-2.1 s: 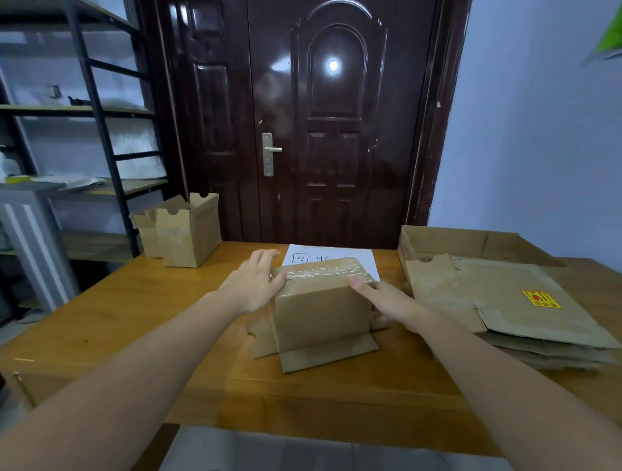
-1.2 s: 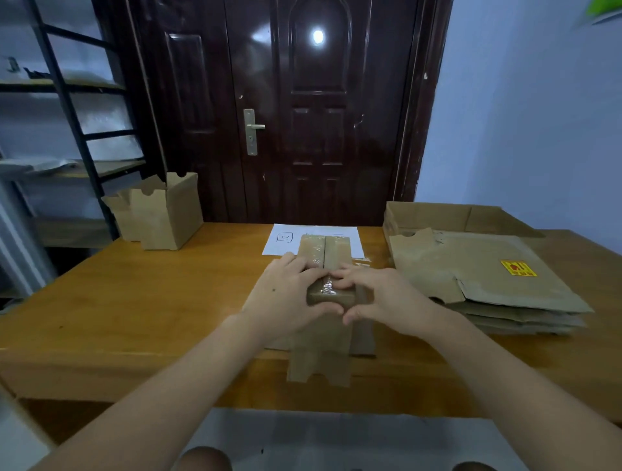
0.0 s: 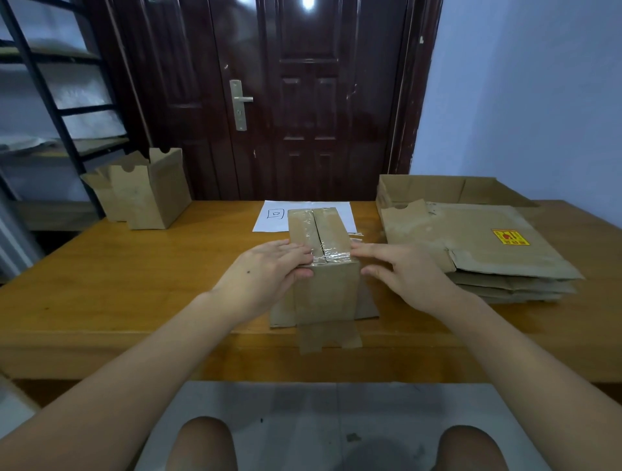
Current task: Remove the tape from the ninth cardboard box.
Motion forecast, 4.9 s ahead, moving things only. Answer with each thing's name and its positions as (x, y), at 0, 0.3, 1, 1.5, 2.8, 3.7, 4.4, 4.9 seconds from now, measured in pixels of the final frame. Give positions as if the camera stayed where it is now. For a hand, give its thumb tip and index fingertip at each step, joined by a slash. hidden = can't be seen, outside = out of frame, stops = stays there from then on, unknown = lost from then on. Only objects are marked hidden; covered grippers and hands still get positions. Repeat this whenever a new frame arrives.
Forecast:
small taped cardboard box: (324, 274) (320, 274) (304, 272) (303, 266) (271, 269) stops
left hand: (308, 270)/(308, 261) (314, 266)/(307, 258) (301, 293)/(306, 259) (300, 288)/(309, 250) (315, 269)/(310, 244) (318, 271)/(308, 245) (313, 280)/(305, 247) (307, 276)/(307, 246)
right hand: (364, 270)/(350, 248) (354, 275)/(338, 257) (321, 272)/(313, 264) (330, 266)/(320, 252) (326, 278)/(324, 252) (324, 268)/(320, 245) (313, 278)/(314, 269) (314, 276)/(316, 266)

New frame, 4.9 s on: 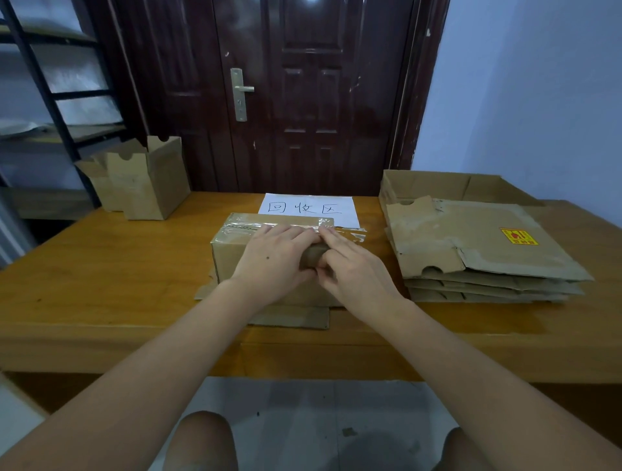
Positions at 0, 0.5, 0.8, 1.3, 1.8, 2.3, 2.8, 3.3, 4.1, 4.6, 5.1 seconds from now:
left hand: (312, 271)/(313, 241) (313, 271)/(313, 239) (315, 270)/(312, 239) (315, 268)/(316, 237) (315, 269)/(313, 238) (315, 268)/(315, 235) (316, 268)/(317, 235) (316, 269)/(315, 236) (320, 258)/(315, 236) (329, 251)/(331, 248) (333, 243)/(333, 240)
right hand: (320, 272)/(322, 262) (324, 275)/(325, 263) (320, 275)/(322, 267) (319, 270)/(324, 259) (318, 273)/(320, 265) (318, 270)/(323, 272) (318, 274)/(329, 268) (320, 272)/(325, 273) (328, 262)/(332, 262) (334, 255)/(337, 252) (326, 253)/(328, 241)

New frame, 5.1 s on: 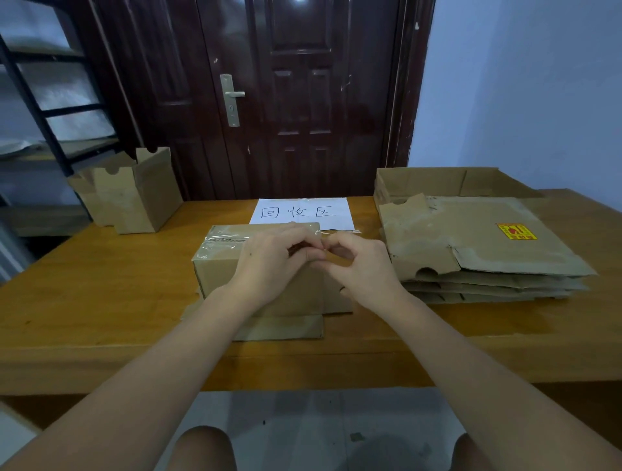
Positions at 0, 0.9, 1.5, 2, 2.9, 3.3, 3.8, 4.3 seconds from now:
small taped cardboard box: (262, 278) (263, 278) (271, 272) (278, 268) (287, 259) stops
left hand: (320, 249)/(319, 247) (314, 275)/(306, 243) (300, 275)/(300, 243) (293, 265)/(291, 248) (279, 248)/(284, 245) (278, 253)/(280, 249) (270, 278)/(272, 242) (268, 263)/(270, 249)
right hand: (313, 261)/(316, 248) (323, 249)/(324, 254) (334, 243)/(332, 247) (332, 238)/(334, 246) (301, 260)/(283, 233) (296, 245)/(282, 228) (304, 240)/(294, 239) (308, 238)/(298, 239)

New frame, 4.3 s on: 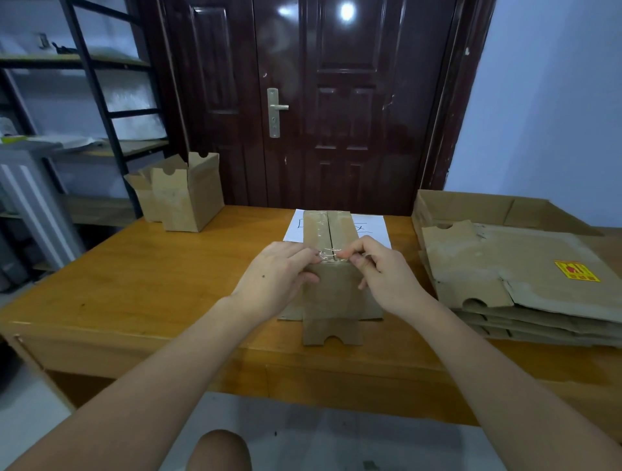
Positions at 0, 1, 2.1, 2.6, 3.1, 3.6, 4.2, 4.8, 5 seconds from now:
left hand: (312, 276)/(315, 261) (310, 272)/(314, 260) (320, 266)/(307, 258) (320, 276)/(317, 254) (325, 273)/(322, 255) (319, 263)/(321, 264) (317, 270)/(313, 248) (318, 267)/(321, 249) (319, 267)/(322, 248)
right hand: (354, 255)/(344, 255) (353, 258)/(342, 255) (307, 277)/(313, 273) (328, 263)/(331, 264) (335, 259)/(339, 265) (324, 262)/(330, 258) (333, 264)/(338, 268) (341, 240)/(347, 245) (343, 239)/(348, 243)

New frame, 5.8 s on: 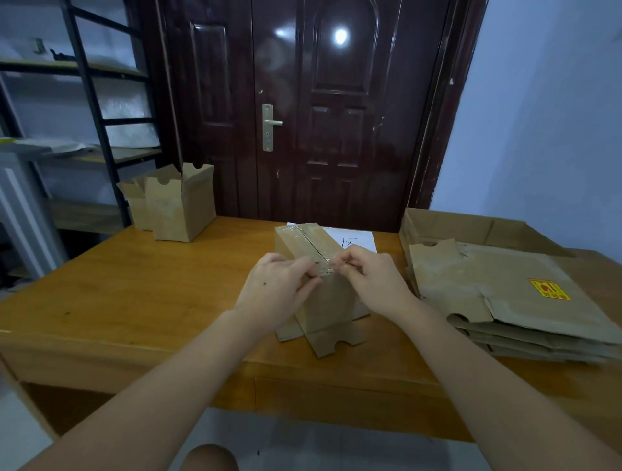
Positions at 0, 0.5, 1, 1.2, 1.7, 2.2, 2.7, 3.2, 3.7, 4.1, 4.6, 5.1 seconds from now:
left hand: (319, 278)/(313, 276) (301, 283)/(306, 279) (306, 307)/(303, 315) (318, 274)/(316, 281) (337, 254)/(345, 259) (333, 283)/(329, 253) (331, 269)/(328, 264) (323, 260)/(327, 260) (341, 261)/(341, 258) (334, 260)/(334, 261) (320, 262)/(321, 264) (324, 259)/(324, 261)
right hand: (340, 263)/(335, 266) (340, 264)/(335, 266) (341, 264)/(335, 266) (338, 267)/(334, 268) (337, 260)/(336, 267) (339, 260)/(330, 255) (336, 270)/(337, 236) (338, 267)/(333, 264) (353, 270)/(355, 254) (363, 265)/(358, 264) (354, 271)/(346, 252) (351, 281)/(349, 274)

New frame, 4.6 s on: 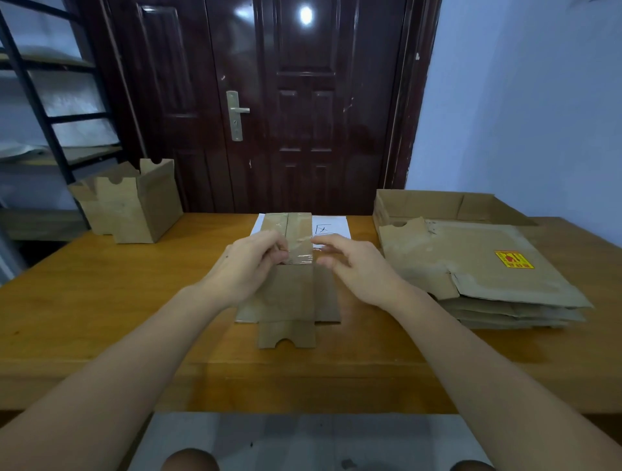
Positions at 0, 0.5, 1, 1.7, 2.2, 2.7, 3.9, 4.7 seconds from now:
small taped cardboard box: (288, 277) (288, 278) (289, 278) (290, 280) (295, 288) (305, 303) (290, 319) (287, 316)
left hand: (283, 253)/(285, 255) (288, 249)/(287, 252) (290, 251)/(289, 250) (299, 247)/(294, 257) (288, 256)/(288, 258) (255, 251)/(261, 242) (265, 239)/(258, 247) (269, 238)/(265, 239)
right hand: (318, 260)/(310, 240) (317, 270)/(314, 263) (320, 252)/(318, 253) (317, 265)/(305, 247) (296, 272)/(292, 255) (272, 274)/(272, 251) (275, 237)/(275, 246) (273, 236)/(274, 244)

